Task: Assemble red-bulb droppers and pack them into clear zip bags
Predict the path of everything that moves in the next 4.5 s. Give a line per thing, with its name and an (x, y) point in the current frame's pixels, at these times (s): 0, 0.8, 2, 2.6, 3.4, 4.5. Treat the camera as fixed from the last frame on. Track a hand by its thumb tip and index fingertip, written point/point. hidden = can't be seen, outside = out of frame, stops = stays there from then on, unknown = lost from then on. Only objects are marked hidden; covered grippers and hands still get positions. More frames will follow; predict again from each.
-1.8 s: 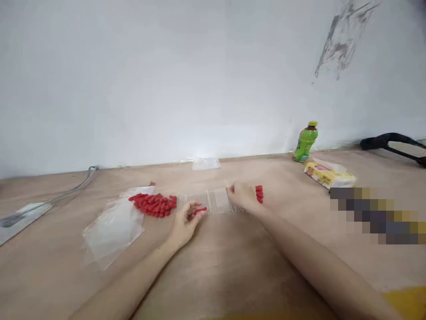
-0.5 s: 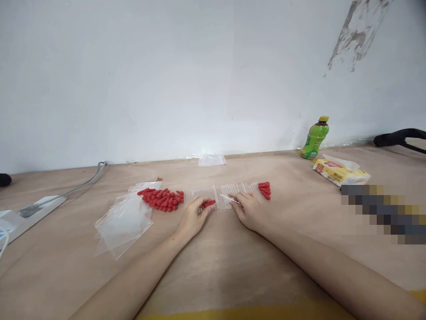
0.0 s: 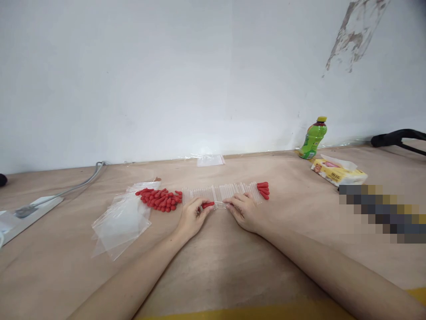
red rubber bulb: (208, 204) (207, 205) (210, 212) (210, 211) (211, 215) (238, 184)
clear glass dropper tube: (224, 204) (222, 206) (222, 212) (223, 211) (222, 214) (241, 197)
left hand: (211, 206)/(212, 205) (211, 207)/(212, 205) (215, 214)/(216, 212) (215, 213)/(215, 210) (216, 218)/(218, 215) (208, 210)/(209, 201)
right hand: (229, 205)/(224, 203) (227, 210)/(219, 204) (229, 211)/(221, 211) (228, 210)/(228, 213) (225, 213)/(228, 220) (240, 189)/(245, 195)

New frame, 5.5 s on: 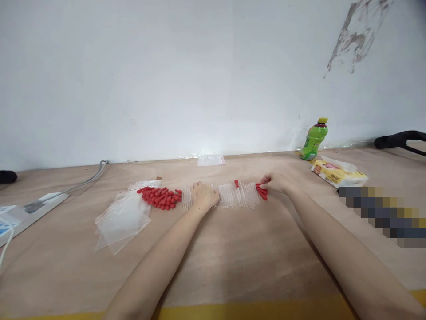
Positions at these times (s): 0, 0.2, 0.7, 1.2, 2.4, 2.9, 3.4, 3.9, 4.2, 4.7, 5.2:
red rubber bulb: (260, 185) (260, 185) (261, 185) (229, 198) (225, 211) (225, 207) (225, 213) (226, 206) (244, 173) (241, 178) (239, 181)
clear glass dropper tube: (214, 192) (214, 193) (209, 196) (210, 202) (215, 212) (214, 209) (214, 214) (215, 210) (234, 191) (240, 194) (242, 194)
left hand: (216, 190)/(209, 192) (215, 189)/(208, 191) (205, 198)/(204, 201) (205, 207)/(210, 203) (205, 214)/(217, 209) (208, 213)/(215, 206) (211, 216)/(216, 212) (213, 215)/(218, 208) (210, 211)/(212, 200) (208, 211)/(209, 201) (217, 192)/(212, 191)
right hand: (260, 187)/(261, 186) (261, 186)/(261, 186) (262, 187)/(261, 185) (231, 201)/(225, 199) (225, 215)/(220, 215) (226, 209)/(223, 209) (224, 216)/(220, 216) (223, 209)/(220, 202) (241, 174)/(240, 168) (237, 182)/(238, 179) (262, 177)/(262, 178)

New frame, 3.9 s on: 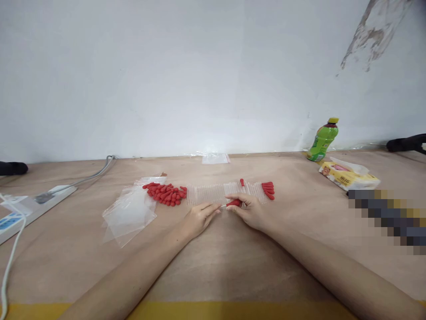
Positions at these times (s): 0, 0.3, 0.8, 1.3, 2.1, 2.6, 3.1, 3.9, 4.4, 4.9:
red rubber bulb: (234, 204) (252, 172) (247, 177) (245, 180) stops
clear glass dropper tube: (222, 207) (242, 189) (245, 193) stops
red rubber bulb: (267, 184) (267, 184) (267, 184) (267, 184) (268, 182) (238, 189) (231, 202) (232, 210) stops
clear glass dropper tube: hidden hidden hidden hidden (223, 187) (215, 198) (218, 203) (222, 209) stops
left hand: (218, 213)/(223, 206) (215, 209)/(217, 198) (212, 209)/(214, 199) (222, 191)/(217, 189) (223, 186)/(219, 189) (210, 201)/(212, 202) (212, 206)/(216, 207) (213, 212)/(221, 213) stops
right hand: (228, 208)/(226, 200) (247, 172)/(246, 167) (241, 181)/(243, 178) (267, 177)/(267, 178) (267, 182)/(268, 183) (239, 193)/(232, 189) (230, 207)/(225, 203) (230, 212)/(225, 213) (232, 209)/(229, 208) (228, 212)/(226, 210)

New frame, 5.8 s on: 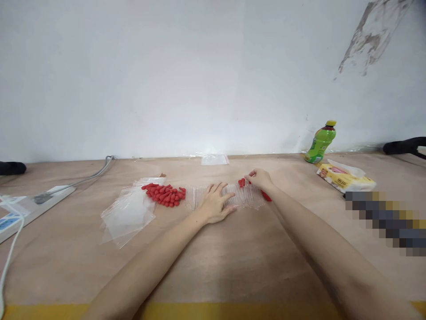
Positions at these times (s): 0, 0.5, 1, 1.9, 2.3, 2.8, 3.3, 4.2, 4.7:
red rubber bulb: (252, 175) (247, 182) stops
red rubber bulb: (266, 186) (266, 186) (266, 186) (263, 179) (257, 175) (233, 203) (230, 209) (230, 214) (233, 214)
clear glass dropper tube: hidden hidden hidden (229, 191) (230, 188) (216, 205) (219, 209) (221, 214) (221, 215)
left hand: (235, 207)/(235, 195) (242, 203)/(242, 193) (239, 203)/(240, 192) (236, 188)/(227, 189) (234, 182)/(228, 185) (210, 209)/(213, 209) (214, 213)/(216, 214) (216, 218)/(219, 218) (213, 218)/(217, 215)
right hand: (246, 177)/(248, 178) (247, 176)/(251, 180) (265, 184)/(267, 184) (263, 178)/(264, 180) (254, 177)/(251, 177) (234, 206)/(228, 204) (229, 213)/(224, 210) (230, 217)/(223, 216) (231, 217)/(227, 216)

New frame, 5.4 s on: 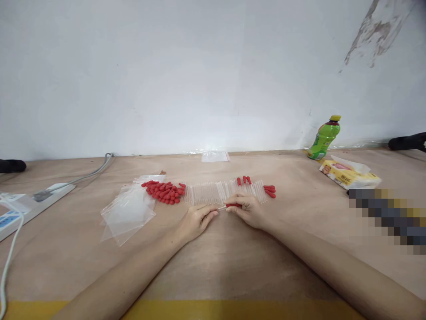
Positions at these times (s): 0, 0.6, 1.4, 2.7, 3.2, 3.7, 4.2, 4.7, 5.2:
red rubber bulb: (232, 205) (248, 166) (242, 178) stops
clear glass dropper tube: (221, 208) (246, 184) (244, 193) hidden hidden hidden hidden hidden hidden
red rubber bulb: (269, 187) (269, 187) (269, 187) (247, 180) (230, 203) (231, 206) (232, 208) (234, 206) (232, 210)
clear glass dropper tube: hidden hidden (213, 193) (211, 193) (219, 204) (220, 206) (222, 209) stops
left hand: (216, 214)/(220, 210) (218, 217)/(222, 214) (213, 194)/(214, 195) (208, 194)/(209, 195) (211, 208)/(217, 206) (210, 210)/(220, 208) (214, 212)/(223, 213) (213, 211)/(217, 207) (215, 213)/(219, 214)
right hand: (228, 209)/(224, 207) (241, 168)/(245, 170) (266, 180)/(269, 182) (243, 183)/(241, 178) (228, 208)/(225, 206) (227, 212)/(225, 209) (229, 213)/(224, 212) (231, 209)/(229, 208) (229, 214)/(225, 213)

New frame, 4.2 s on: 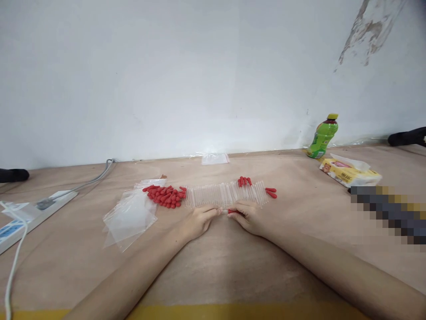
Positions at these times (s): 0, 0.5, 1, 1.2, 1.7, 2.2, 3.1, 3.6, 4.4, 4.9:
red rubber bulb: (233, 211) (235, 209) (232, 213) (232, 211) (255, 165) (251, 182) (258, 182) stops
clear glass dropper tube: (223, 212) (221, 211) (222, 214) (221, 213) (252, 184) (255, 194) (260, 195) stops
red rubber bulb: (271, 189) (271, 189) (271, 189) (271, 189) hidden hidden (270, 190) (265, 169) (232, 207) (233, 211)
clear glass dropper tube: hidden hidden hidden hidden hidden hidden (230, 189) (229, 180) (221, 209) (224, 212)
left hand: (216, 215)/(225, 215) (214, 214)/(218, 210) (216, 216)/(221, 216) (217, 214)/(221, 215) (216, 213)/(219, 207) (216, 213)/(218, 210) (232, 188)/(225, 189) (227, 183)/(225, 186) (214, 212)/(222, 209) (214, 216)/(224, 211)
right hand: (230, 215)/(226, 214) (232, 211)/(230, 210) (231, 216)/(226, 216) (230, 215)/(225, 213) (250, 168)/(250, 168) (247, 177)/(251, 178) (266, 191)/(272, 194) (260, 174)/(260, 171) (231, 212)/(225, 206) (232, 214)/(227, 214)

